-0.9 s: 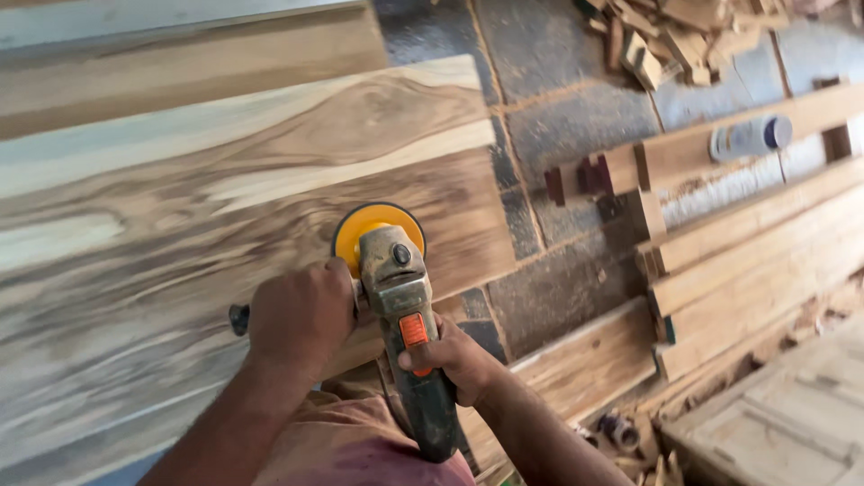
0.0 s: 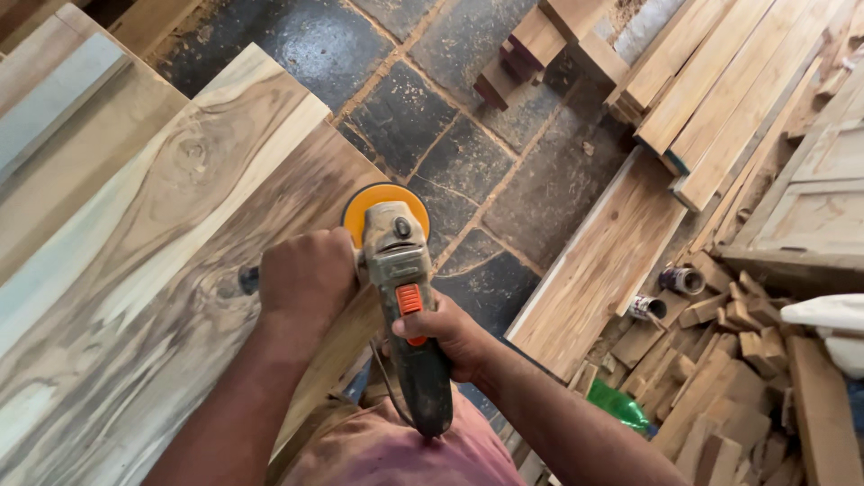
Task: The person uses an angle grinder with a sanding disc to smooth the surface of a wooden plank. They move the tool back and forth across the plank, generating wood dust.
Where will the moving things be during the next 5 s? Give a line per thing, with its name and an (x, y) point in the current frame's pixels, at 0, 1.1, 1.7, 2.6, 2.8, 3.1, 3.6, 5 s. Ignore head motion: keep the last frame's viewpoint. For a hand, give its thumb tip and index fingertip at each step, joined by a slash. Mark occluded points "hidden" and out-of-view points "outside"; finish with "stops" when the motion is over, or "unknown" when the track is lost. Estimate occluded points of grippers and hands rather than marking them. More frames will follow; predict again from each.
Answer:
angle grinder with yellow sanding disc: (402, 277) (291, 402) outside outside outside outside outside outside
left hand: (337, 248)/(338, 258) (221, 414)/(214, 409) outside outside outside outside outside outside
right hand: (400, 326)/(390, 307) (299, 467)/(293, 429) outside outside outside outside outside outside/(179, 484)

